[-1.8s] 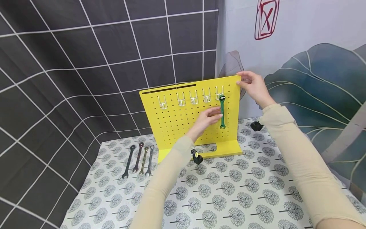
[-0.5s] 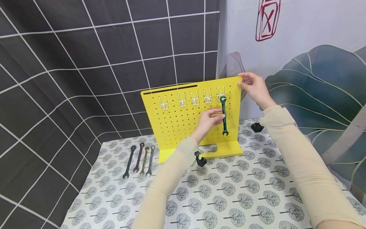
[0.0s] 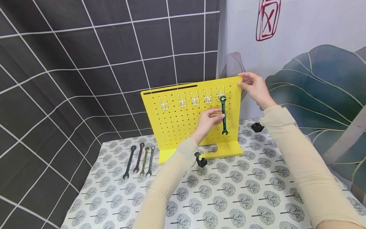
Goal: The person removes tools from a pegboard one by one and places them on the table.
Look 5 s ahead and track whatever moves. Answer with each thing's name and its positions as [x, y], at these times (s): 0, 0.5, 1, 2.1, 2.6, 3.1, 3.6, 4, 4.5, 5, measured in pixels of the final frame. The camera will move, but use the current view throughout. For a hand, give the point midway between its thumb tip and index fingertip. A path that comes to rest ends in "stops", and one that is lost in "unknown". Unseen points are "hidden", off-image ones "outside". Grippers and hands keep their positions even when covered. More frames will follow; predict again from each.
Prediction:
green combination wrench: [224, 115] [225, 117] [226, 118] [197, 109] [174, 108] [146, 114] [114, 123] [101, 128] [99, 134] [105, 139]
left hand: [227, 112] [228, 113] [228, 115] [199, 106] [175, 106] [147, 113] [115, 121] [101, 126] [98, 130] [105, 134]

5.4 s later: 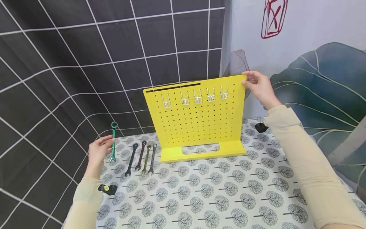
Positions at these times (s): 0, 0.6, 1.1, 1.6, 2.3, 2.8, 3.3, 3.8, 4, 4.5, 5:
green combination wrench: [114, 142] [120, 149] [123, 153] [123, 156] [122, 158] [122, 160] stops
left hand: [114, 138] [121, 145] [124, 150] [124, 152] [124, 153] [123, 155] [124, 157] stops

